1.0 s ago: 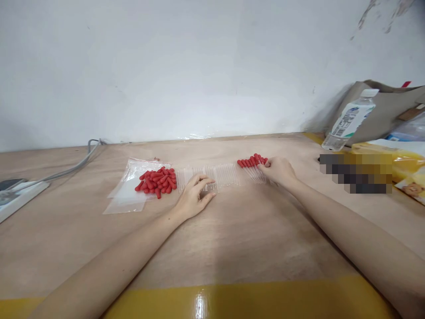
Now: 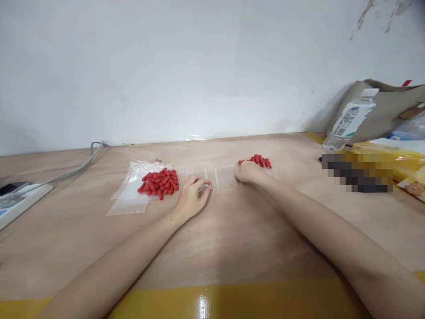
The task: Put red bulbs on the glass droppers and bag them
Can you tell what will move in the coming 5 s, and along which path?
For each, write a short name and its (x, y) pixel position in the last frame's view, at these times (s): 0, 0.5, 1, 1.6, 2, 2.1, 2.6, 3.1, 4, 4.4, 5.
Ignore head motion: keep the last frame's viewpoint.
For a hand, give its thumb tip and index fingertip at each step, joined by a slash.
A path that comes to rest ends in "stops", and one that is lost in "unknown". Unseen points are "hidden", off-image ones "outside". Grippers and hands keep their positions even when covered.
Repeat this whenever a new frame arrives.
red rubber bulb: hidden (173, 183) (179, 175) (214, 185) (214, 187) (213, 186) (217, 194) (217, 196) (215, 196) (216, 195) hidden
clear glass dropper tube: (237, 177) (246, 172) (239, 181) (231, 184) (228, 187) (227, 188) (228, 193) (228, 196) (228, 196) (227, 195) (263, 172)
left hand: (209, 186)/(210, 184) (179, 188)/(177, 191) (185, 179)/(184, 181) (218, 190)/(211, 190) (218, 190)/(216, 185) (217, 191)/(217, 187) (219, 196)/(222, 198) (222, 198)/(224, 197) (222, 199)/(223, 197) (220, 197)/(223, 195) (212, 196)/(216, 190)
right hand: (240, 173)/(241, 175) (248, 176)/(248, 177) (246, 184)/(241, 184) (237, 187)/(232, 186) (233, 191)/(228, 191) (233, 192)/(229, 193) (233, 194)/(228, 197) (233, 195)/(229, 196) (231, 196)/(232, 200) (230, 195)/(231, 201) (255, 168)/(258, 175)

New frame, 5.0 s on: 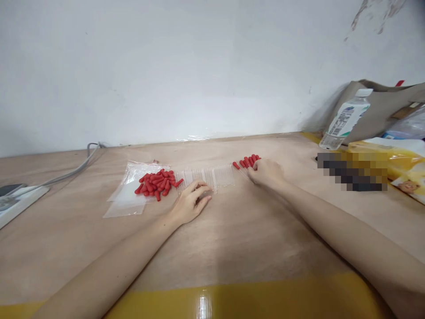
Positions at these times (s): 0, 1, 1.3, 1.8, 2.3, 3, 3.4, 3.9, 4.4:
red rubber bulb: (179, 183) (174, 180) (173, 179) (182, 174) (210, 188) (212, 198) stops
clear glass dropper tube: hidden hidden (232, 177) (226, 175) (224, 187) (224, 197) stops
left hand: (209, 197)/(214, 191) (201, 191)/(197, 194) (181, 179)/(177, 177) (185, 177)/(183, 177) (212, 190)/(216, 188) (216, 198)/(219, 200) stops
right hand: (252, 168)/(255, 175) (237, 169)/(243, 176) (237, 176)/(237, 175) (232, 179)/(229, 177) (233, 191)/(226, 189) (230, 195)/(223, 197) (232, 194)/(228, 193) (228, 196)/(227, 199) (225, 195)/(230, 204)

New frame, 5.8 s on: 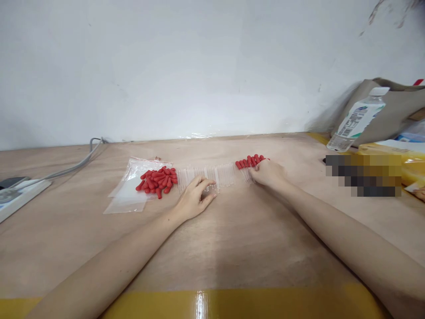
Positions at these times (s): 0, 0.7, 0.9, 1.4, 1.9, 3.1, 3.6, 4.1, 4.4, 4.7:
red rubber bulb: hidden hidden hidden hidden (175, 182) (213, 191) (212, 191) (209, 185) (209, 185) (210, 188)
clear glass dropper tube: hidden hidden hidden (232, 177) (261, 160) (265, 152) (269, 149) (226, 183) (224, 185) (222, 188)
glass dropper with red bulb: hidden (287, 175) (287, 175) (287, 175) (287, 175) (266, 170) (270, 171) stops
left hand: (214, 194)/(217, 184) (222, 196)/(207, 186) (219, 190)/(206, 185) (195, 177)/(192, 177) (174, 180)/(175, 185) (214, 195)/(216, 194) (213, 195)/(217, 192) (212, 188)/(207, 188) (213, 188)/(211, 184) (215, 190)/(216, 188)
right hand: (252, 169)/(257, 175) (237, 169)/(241, 173) (236, 170)/(239, 172) (233, 175)/(236, 175) (259, 164)/(259, 168) (266, 156)/(265, 164) (271, 153)/(268, 162) (234, 185)/(229, 184) (230, 189)/(226, 188) (231, 190)/(225, 191)

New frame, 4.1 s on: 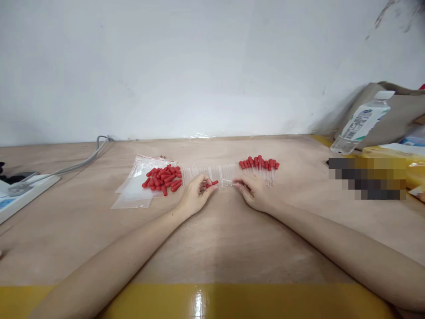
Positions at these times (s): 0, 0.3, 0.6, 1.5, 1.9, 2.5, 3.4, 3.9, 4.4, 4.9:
red rubber bulb: (213, 183) (213, 184) (215, 187) (219, 191) (216, 188) (214, 185) (214, 189) (214, 188) (214, 192) (222, 178)
clear glass dropper tube: (230, 182) (228, 183) (227, 187) (229, 189) (228, 188) (226, 186) (226, 188) (228, 187) (227, 192) (234, 183)
left hand: (216, 187)/(211, 186) (218, 187)/(215, 182) (220, 189)/(220, 187) (222, 193)/(224, 192) (221, 192)/(221, 188) (219, 189)/(218, 186) (220, 191)/(220, 186) (221, 191)/(221, 188) (222, 195)/(223, 192) (219, 191)/(219, 176)
right hand: (238, 185)/(233, 183) (234, 188)/(230, 187) (235, 189)/(229, 190) (235, 188)/(228, 189) (235, 189)/(230, 191) (234, 188)/(233, 193) (235, 187)/(234, 191) (236, 187)/(234, 188) (231, 191)/(231, 196) (241, 182)/(243, 188)

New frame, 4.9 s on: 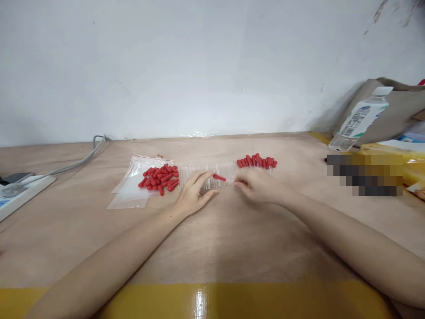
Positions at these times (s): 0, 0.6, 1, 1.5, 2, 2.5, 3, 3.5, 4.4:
red rubber bulb: (219, 177) (268, 161) hidden hidden hidden hidden hidden hidden hidden
clear glass dropper tube: (231, 183) (270, 172) hidden hidden hidden hidden hidden hidden hidden
red rubber bulb: (187, 186) (187, 186) (187, 186) (185, 183) (213, 190) (216, 191) (217, 191) (221, 202) (218, 197)
clear glass dropper tube: hidden hidden hidden (234, 172) (233, 163) (234, 185) (229, 193) (231, 200) (230, 196)
left hand: (216, 190)/(216, 175) (201, 186)/(191, 180) (189, 196)/(178, 186) (188, 187)/(177, 193) (219, 193)/(220, 192) (221, 194)/(223, 190) (220, 194)/(222, 192) (224, 203)/(226, 206) (224, 200)/(226, 198)
right hand: (239, 181)/(240, 187) (266, 166)/(271, 171) (256, 166)/(260, 171) (235, 170)/(237, 171) (233, 166)/(236, 169) (243, 191)/(237, 187) (238, 197)/(233, 197) stops

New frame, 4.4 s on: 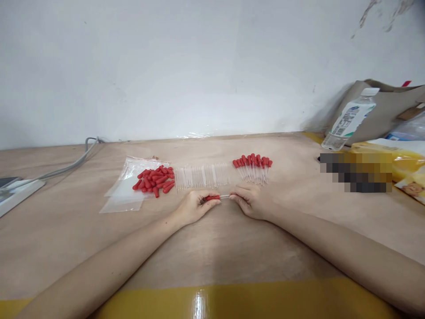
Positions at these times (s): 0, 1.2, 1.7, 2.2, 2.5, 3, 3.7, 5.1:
red rubber bulb: (213, 198) (264, 155) (266, 161) hidden hidden hidden hidden hidden
clear glass dropper tube: (226, 197) (270, 162) (269, 171) hidden hidden hidden hidden hidden
red rubber bulb: hidden hidden hidden hidden hidden (170, 177) (196, 181) (216, 197)
clear glass dropper tube: hidden hidden hidden hidden (226, 174) (234, 178) (232, 181) (229, 195)
left hand: (220, 201)/(222, 199) (218, 198)/(219, 199) (218, 199)/(220, 199) (218, 199)/(220, 199) (218, 199)/(220, 200) (175, 185)/(170, 187) (196, 186)/(195, 187) (222, 199)/(223, 200)
right hand: (233, 196)/(231, 200) (266, 162)/(272, 168) (266, 162)/(274, 168) (231, 172)/(232, 173) (228, 172)/(229, 171) (241, 185)/(236, 180) (242, 185)/(238, 185) (238, 194)/(230, 195)

